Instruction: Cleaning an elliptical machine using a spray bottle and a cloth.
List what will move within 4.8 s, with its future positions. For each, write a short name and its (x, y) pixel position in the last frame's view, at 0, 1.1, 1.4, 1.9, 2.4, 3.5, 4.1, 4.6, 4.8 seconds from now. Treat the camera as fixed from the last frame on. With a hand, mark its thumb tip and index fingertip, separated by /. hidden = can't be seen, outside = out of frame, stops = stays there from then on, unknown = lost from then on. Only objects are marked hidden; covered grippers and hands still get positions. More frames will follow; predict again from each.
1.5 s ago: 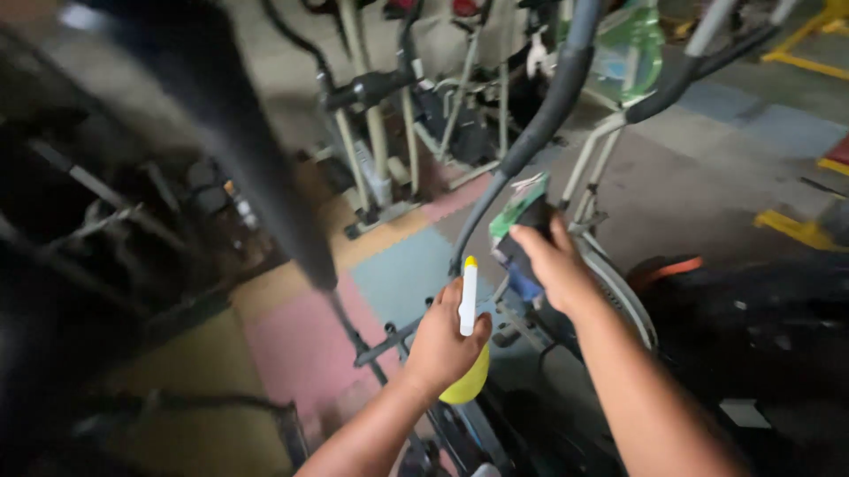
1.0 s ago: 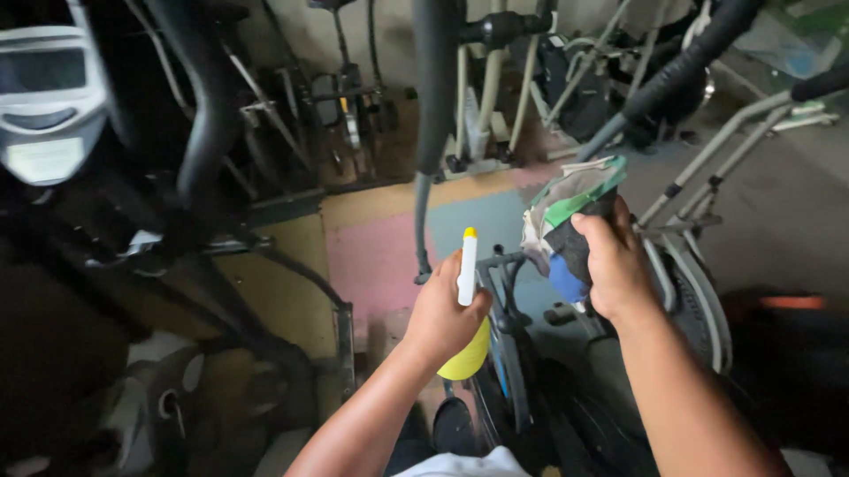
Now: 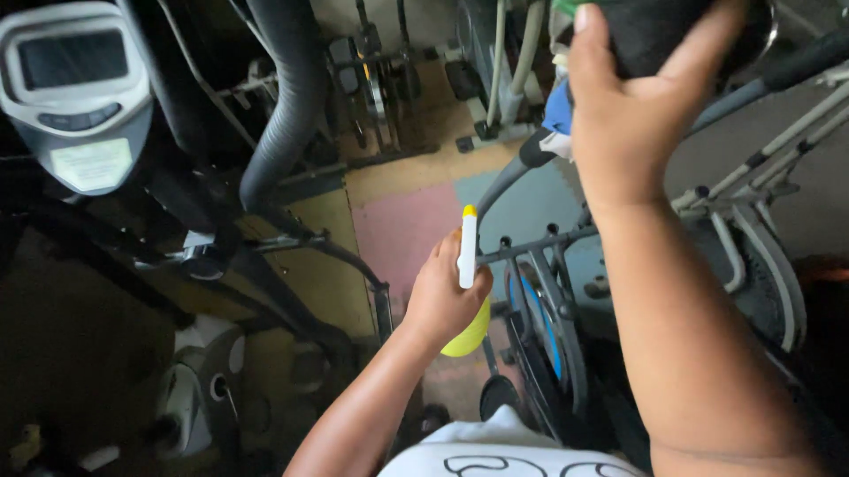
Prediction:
yellow spray bottle with white nozzle: (466, 294) (462, 291) (454, 295) (444, 299) (442, 297) (430, 296) (433, 289) (413, 291) (395, 294)
multicolored patchwork cloth: (624, 46) (534, 201) (508, 221) (539, 282) (522, 221) (492, 224) (482, 226) (479, 290) (463, 286)
left hand: (483, 271)/(468, 229) (478, 279)/(468, 241) (471, 289)/(467, 252) (462, 289)/(461, 258) (458, 288)/(456, 255) (446, 290)/(440, 254) (448, 278)/(441, 241) (429, 279)/(413, 239) (409, 277)/(391, 237)
right hand: (587, 54)/outside (519, 200)/(539, 180) (496, 228)/(506, 214) (524, 295)/(530, 288) (519, 243)/(541, 198) (484, 223)/(500, 214) (482, 224)/(493, 213) (479, 280)/(474, 272) (466, 278)/(458, 274)

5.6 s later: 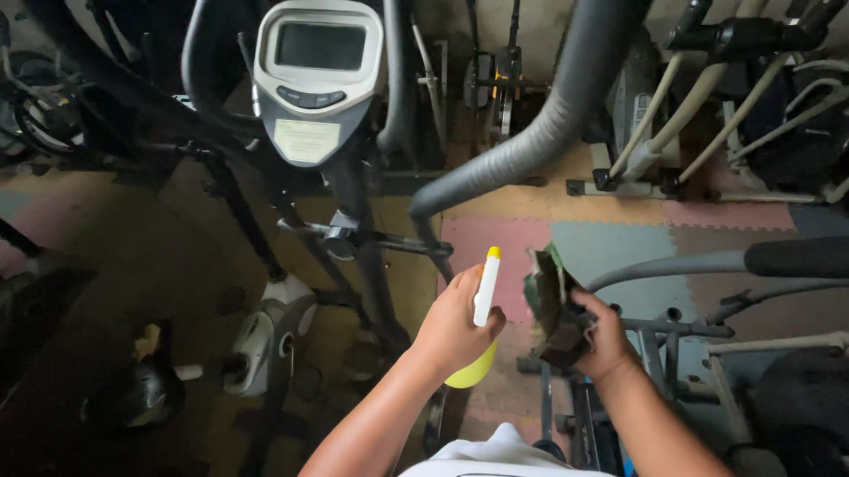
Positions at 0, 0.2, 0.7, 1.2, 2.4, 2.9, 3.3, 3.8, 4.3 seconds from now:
yellow spray bottle with white nozzle: (476, 327) (465, 327) (452, 318) (467, 308) (577, 145) (622, 70) outside (606, 113) (535, 160)
multicolored patchwork cloth: (557, 307) (567, 297) (712, 101) (620, 105) outside outside outside outside outside
left hand: (498, 314)/(491, 269) (486, 314)/(480, 265) (470, 303)/(455, 245) (485, 294)/(475, 238) (666, 110)/outside outside outside (676, 51)/outside (586, 119)/(577, 24)
right hand: (576, 290)/(544, 285) (590, 278)/(553, 266) (710, 99)/(723, 51) (571, 145)/(636, 100) outside outside outside outside outside

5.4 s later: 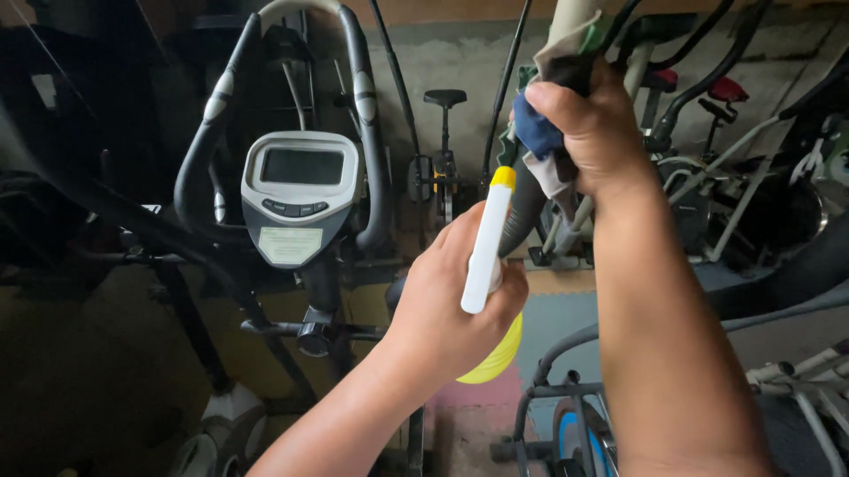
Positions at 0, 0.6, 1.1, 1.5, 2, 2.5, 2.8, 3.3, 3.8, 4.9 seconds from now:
yellow spray bottle with white nozzle: (486, 297) (480, 287) (463, 297) (439, 322) (437, 346) (433, 353) (424, 362) (400, 375) (411, 380) (443, 383)
multicolored patchwork cloth: (554, 113) (571, 204) (524, 37) (562, 61) (505, 261) (656, 232) (547, 185) (507, 252) (484, 353) (530, 408)
left hand: (511, 271)/(501, 203) (505, 269)/(497, 199) (485, 271)/(473, 219) (456, 293)/(447, 251) (455, 323)/(440, 276) (447, 330)/(430, 285) (438, 338)/(422, 293) (414, 352)/(394, 303) (427, 355)/(412, 304) (464, 366)/(457, 317)
right hand: (535, 92)/(544, 71) (564, 176)/(567, 194) outside (538, 64)/(595, 24) (484, 251)/(526, 231) (629, 242)/(691, 224) (491, 234)/(507, 177) (424, 270)/(443, 273) (437, 374)/(431, 360) (549, 366)/(529, 373)

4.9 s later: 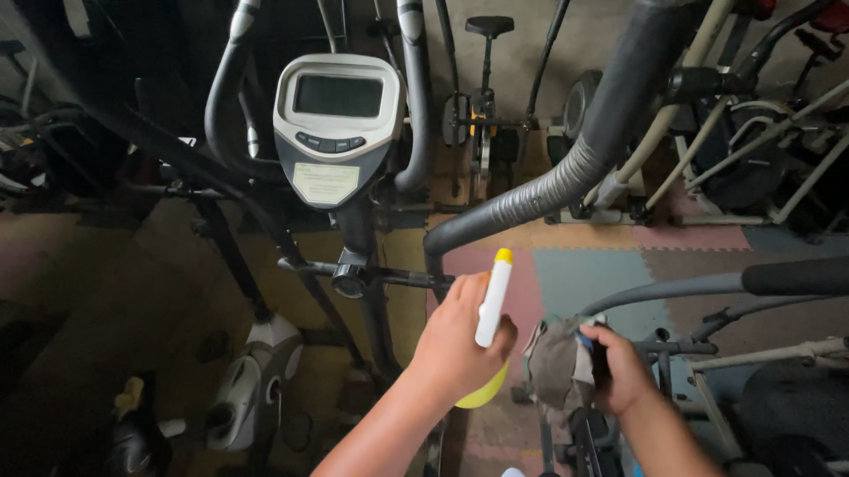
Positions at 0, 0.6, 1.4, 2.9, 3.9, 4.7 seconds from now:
yellow spray bottle with white nozzle: (483, 343) (437, 342) (411, 361) (405, 364) (411, 342) (417, 352)
multicolored patchwork cloth: (562, 367) (607, 142) (462, 247) (510, 239) (441, 284) (471, 349)
left hand: (506, 327)/(502, 275) (450, 320)/(444, 279) (427, 341)/(415, 297) (423, 344)/(414, 302) (424, 329)/(414, 289) (430, 344)/(423, 307)
right hand: (587, 327)/(565, 333) (541, 204)/(558, 143) (432, 277)/(430, 244) (509, 222)/(555, 207) (428, 286)/(446, 274) (471, 354)/(471, 336)

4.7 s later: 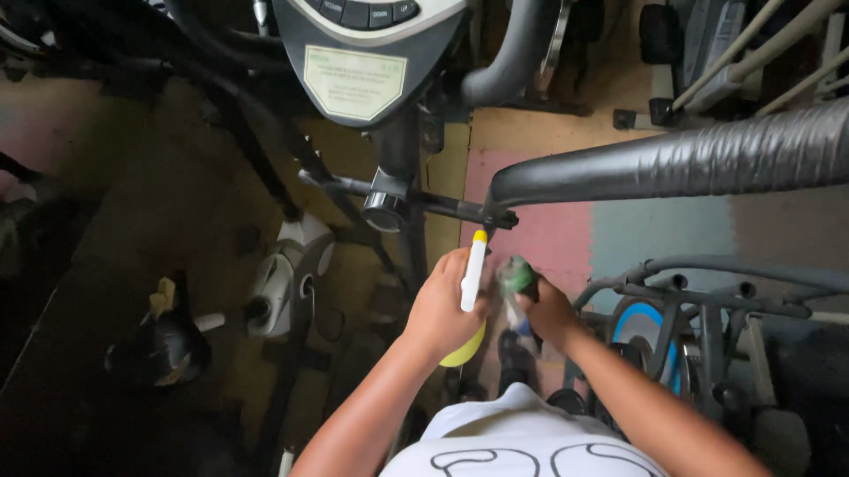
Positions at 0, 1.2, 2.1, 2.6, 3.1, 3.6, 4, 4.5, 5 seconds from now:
yellow spray bottle with white nozzle: (464, 309) (461, 321) (458, 324) (444, 313) (443, 317) (448, 317) (440, 327) (449, 327) (459, 324)
multicolored patchwork cloth: (517, 291) (560, 257) (492, 243) (483, 281) (554, 170) (549, 169) (494, 198) (510, 214) (528, 232)
left hand: (480, 300)/(475, 254) (481, 314)/(468, 262) (474, 313)/(464, 264) (457, 300)/(448, 254) (457, 301)/(447, 257) (464, 302)/(451, 255) (456, 311)/(439, 264) (464, 314)/(450, 264) (474, 310)/(466, 264)
right hand: (517, 298)/(518, 277) (553, 261)/(564, 229) (492, 256)/(503, 227) (521, 293)/(493, 264) (533, 227)/(505, 162) (506, 223)/(487, 171) (482, 238)/(468, 202) (513, 260)/(500, 241) (525, 234)/(532, 195)

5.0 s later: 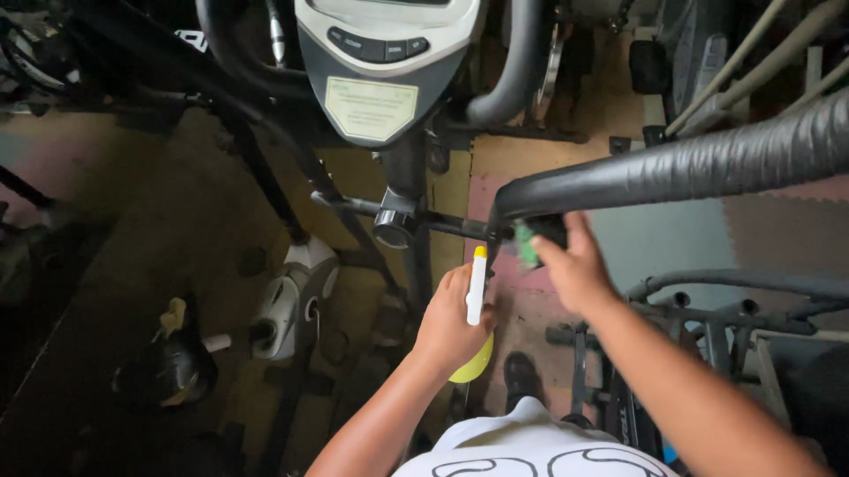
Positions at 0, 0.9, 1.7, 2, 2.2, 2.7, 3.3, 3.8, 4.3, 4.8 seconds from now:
yellow spray bottle with white nozzle: (471, 323) (381, 363) (480, 351) (476, 323) (475, 314) (452, 287) (453, 238) (412, 239) (358, 247) (306, 237)
multicolored patchwork cloth: (537, 238) (505, 331) (519, 294) (515, 273) (527, 273) (488, 250) (496, 242) (565, 205) (494, 219) (425, 96)
left hand: (486, 311)/(478, 267) (407, 365)/(406, 302) (497, 365)/(500, 305) (493, 324)/(482, 271) (490, 315)/(484, 266) (472, 277)/(451, 229) (480, 225)/(474, 188) (435, 237)/(445, 184) (380, 243)/(395, 204) (329, 224)/(332, 187)
right hand: (535, 241)/(541, 204) (514, 350)/(505, 303) (532, 320)/(526, 275) (526, 291)/(518, 256) (544, 277)/(531, 249) (514, 247)/(486, 236) (510, 246)/(491, 222) (579, 225)/(555, 206) (519, 223)/(512, 183) (402, 117)/(401, 63)

